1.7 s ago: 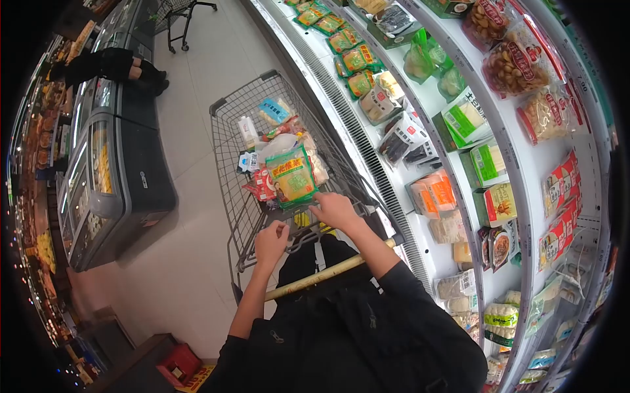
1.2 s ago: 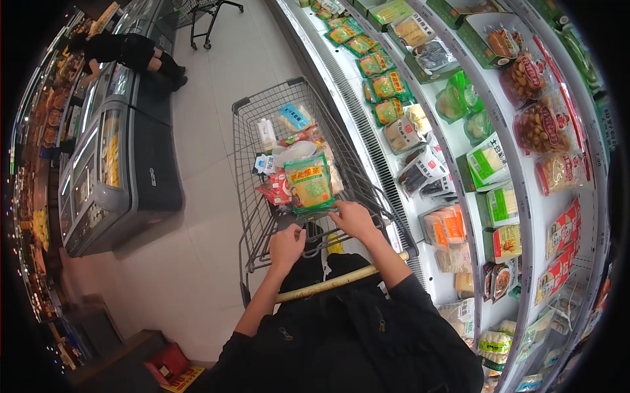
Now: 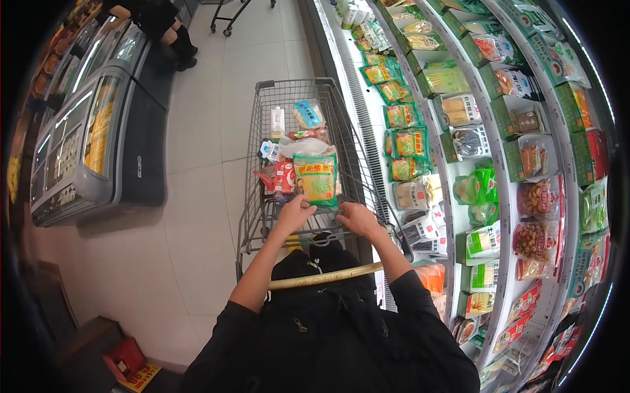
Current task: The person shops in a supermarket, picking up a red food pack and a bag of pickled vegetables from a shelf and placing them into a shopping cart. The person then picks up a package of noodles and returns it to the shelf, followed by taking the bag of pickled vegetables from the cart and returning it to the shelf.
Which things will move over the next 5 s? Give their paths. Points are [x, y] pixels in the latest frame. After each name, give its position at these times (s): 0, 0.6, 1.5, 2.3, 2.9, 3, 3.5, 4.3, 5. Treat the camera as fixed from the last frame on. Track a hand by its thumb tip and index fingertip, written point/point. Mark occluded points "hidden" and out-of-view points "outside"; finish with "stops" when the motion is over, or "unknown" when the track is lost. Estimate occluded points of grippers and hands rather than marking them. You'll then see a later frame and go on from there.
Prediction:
green and yellow bag of pickled vegetables: [317, 180] [316, 184] [333, 179] [370, 182] [375, 187] [374, 187] [364, 192] [363, 198] [368, 199]
gray wire shopping cart: [303, 177] [298, 165] stops
left hand: [314, 208]/[307, 200] [311, 189]/[301, 181] [312, 194]/[297, 163] [342, 236]/[331, 186] [342, 249]/[324, 199] [340, 248]/[323, 198] [309, 212]/[307, 188] [300, 203]/[296, 184] [288, 203]/[292, 203]
right hand: [338, 216]/[342, 209] [324, 190]/[329, 187] [345, 200]/[351, 182] [366, 192]/[329, 198] [372, 195]/[314, 200] [372, 196]/[313, 201] [358, 201]/[307, 216] [362, 203]/[307, 219] [354, 213]/[299, 216]

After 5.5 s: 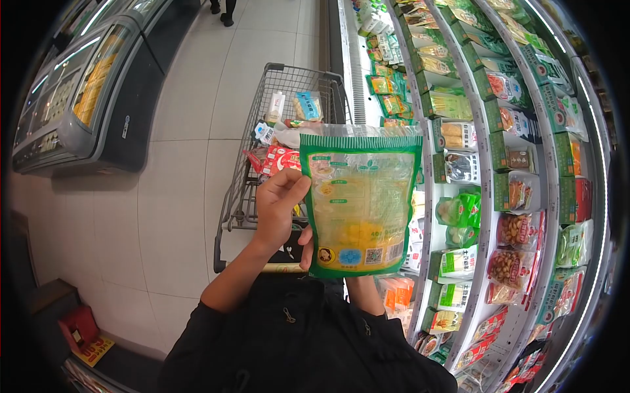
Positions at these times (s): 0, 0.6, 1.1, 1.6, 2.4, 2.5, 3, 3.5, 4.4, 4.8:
green and yellow bag of pickled vegetables: [360, 201] [359, 201] [362, 199] [364, 198] [342, 175] [341, 176] [390, 148] [392, 140] [398, 127] [398, 127]
left hand: [305, 180]/[309, 184] [306, 178]/[309, 183] [305, 177]/[309, 181] [305, 176]/[310, 178] [335, 196]/[327, 165] [338, 193]/[329, 165] [391, 147]/[384, 131] [394, 134]/[393, 125] [351, 125]/[353, 110] [294, 159]/[290, 143]
right hand: [368, 214]/[312, 216] [362, 207]/[309, 208] [363, 213]/[311, 216] [368, 209]/[317, 219] [362, 195]/[377, 179] [366, 191]/[374, 179] [405, 159]/[409, 156] [397, 147]/[401, 150] [383, 123]/[379, 122] [349, 147]/[348, 130]

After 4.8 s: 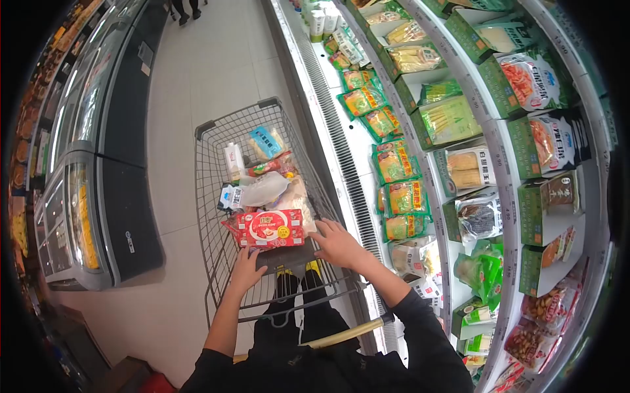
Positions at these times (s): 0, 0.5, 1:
gray wire shopping cart: [268, 208] [274, 201] [272, 194]
left hand: [265, 268]/[257, 249] [213, 252]/[194, 237] [206, 241]/[188, 230]
right hand: [316, 253]/[311, 231] [313, 249]/[321, 229] [305, 245]/[311, 227]

